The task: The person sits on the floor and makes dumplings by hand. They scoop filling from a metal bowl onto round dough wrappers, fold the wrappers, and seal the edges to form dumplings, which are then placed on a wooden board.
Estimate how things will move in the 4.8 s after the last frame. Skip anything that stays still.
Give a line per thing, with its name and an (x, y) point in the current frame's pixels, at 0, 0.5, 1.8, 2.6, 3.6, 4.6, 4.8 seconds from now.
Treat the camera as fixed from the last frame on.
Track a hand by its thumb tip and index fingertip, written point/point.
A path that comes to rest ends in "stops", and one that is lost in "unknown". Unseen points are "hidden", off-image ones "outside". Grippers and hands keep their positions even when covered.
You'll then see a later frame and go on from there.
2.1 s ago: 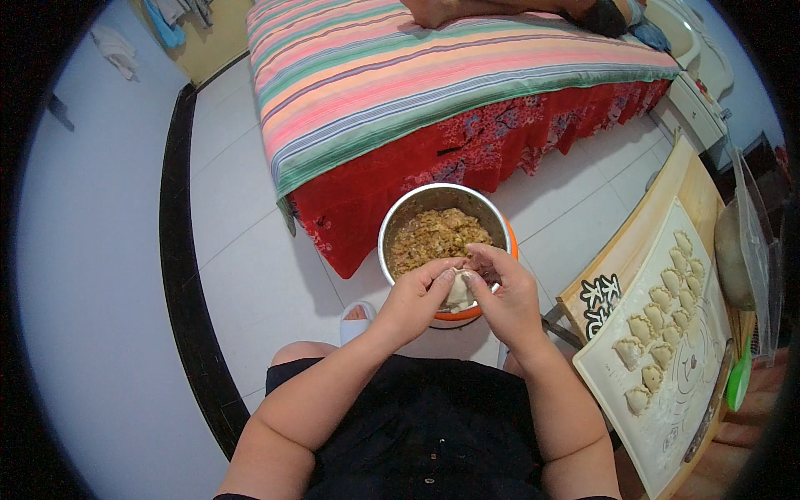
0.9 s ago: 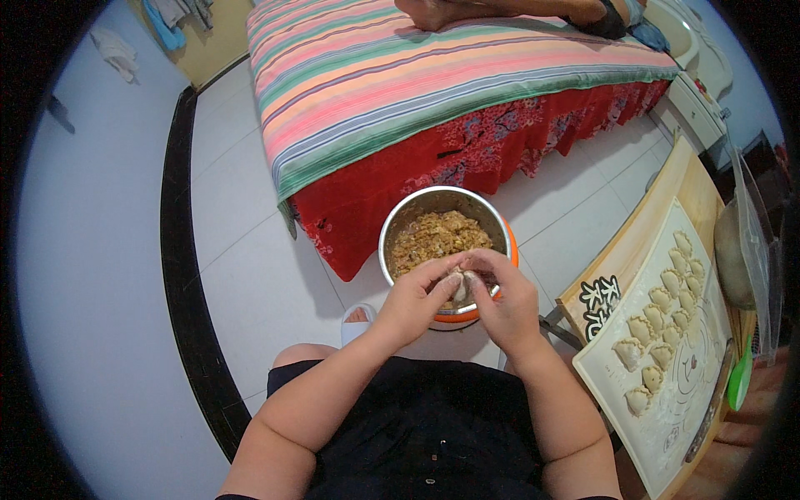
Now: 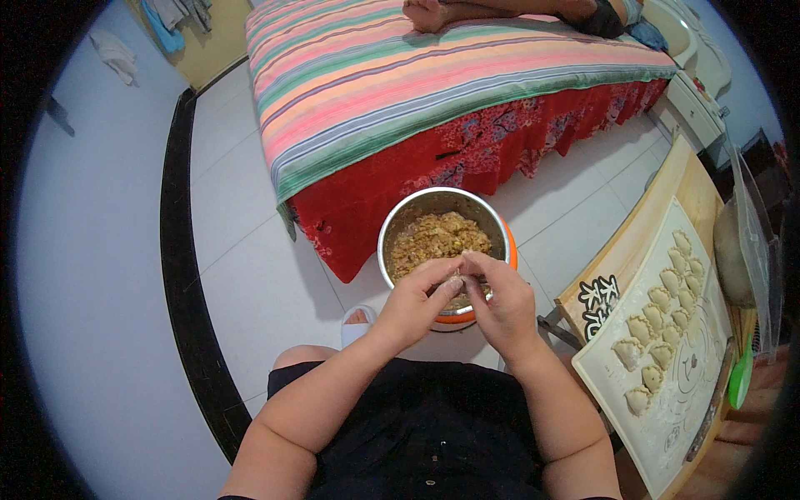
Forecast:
folded dumpling: (459, 282) (460, 281) (467, 352) (637, 447) (699, 281) hidden hidden
round dough wrapper: hidden hidden hidden (696, 333) (696, 333) (700, 320) (540, 322)
left hand: (456, 282)/(462, 258) (459, 285)/(464, 261) (451, 314)/(492, 311) (623, 441)/(613, 407) (481, 252)/(489, 245) (450, 270)/(462, 261) (479, 300)/(510, 299)
right hand: (474, 282)/(474, 253) (470, 281)/(473, 254) (487, 364)/(510, 311) (620, 463)/(631, 439) (703, 290)/(707, 273) (713, 323)/(710, 308) (567, 322)/(554, 302)

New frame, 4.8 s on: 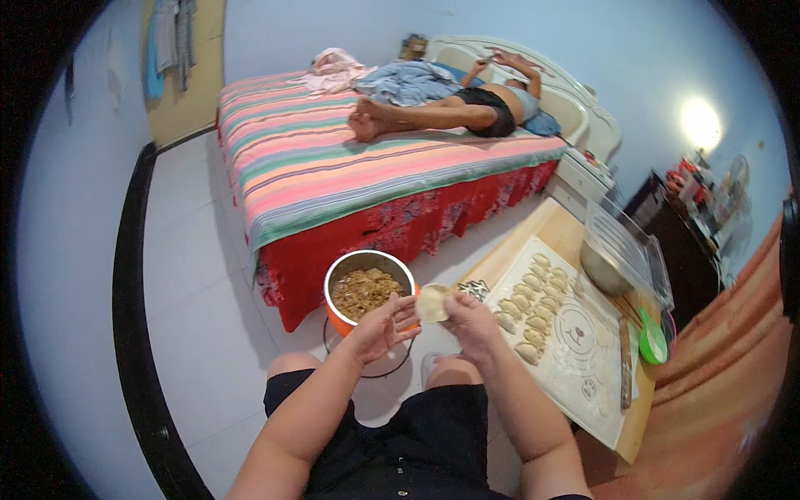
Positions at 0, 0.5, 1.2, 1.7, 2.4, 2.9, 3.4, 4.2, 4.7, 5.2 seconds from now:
round dough wrapper: (432, 304) (380, 314) (378, 312) (337, 287) stops
flat metal filling spatula: hidden hidden hidden (402, 316) (391, 323) (405, 307) (396, 314) (396, 310) (380, 321) (371, 321)
left hand: (393, 294)/(413, 298) (368, 298)/(384, 296) (368, 290)/(379, 291) (320, 269)/(334, 268) stops
right hand: (448, 297)/(439, 292) (392, 297)/(383, 302) (392, 297)/(389, 297) (414, 309)/(420, 299) (395, 326)/(386, 318) (412, 310)/(410, 304) (405, 309)/(404, 308) (403, 307)/(402, 308) (388, 319)/(386, 317) (383, 320)/(378, 318)

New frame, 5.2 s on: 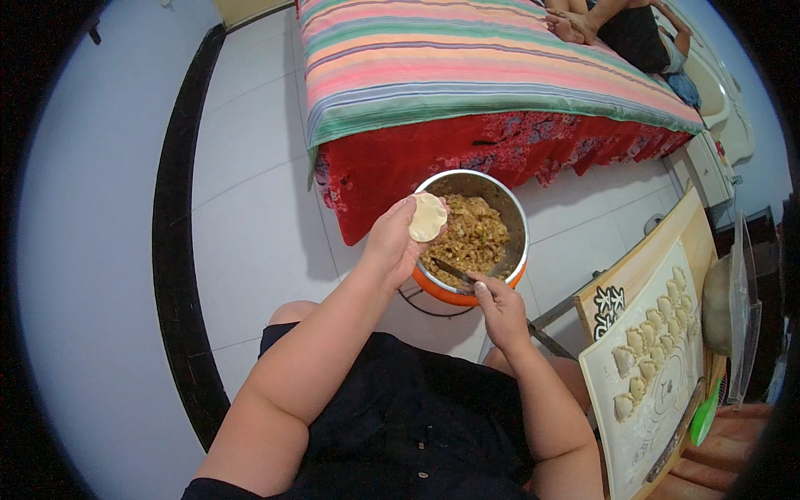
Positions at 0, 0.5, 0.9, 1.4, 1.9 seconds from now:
round dough wrapper: (426, 217) (422, 216) (418, 220) (438, 230) (436, 228)
flat metal filling spatula: (460, 275) (475, 272) (503, 253) (489, 251) (498, 246)
left hand: (408, 198)/(430, 194) (401, 197)/(423, 192) (400, 198)/(422, 199) (413, 200)/(447, 207) (412, 199)/(444, 207)
right hand: (478, 286)/(472, 277) (507, 269)/(489, 269) (536, 262)/(519, 255) (524, 276)/(514, 260) (547, 266)/(528, 255)

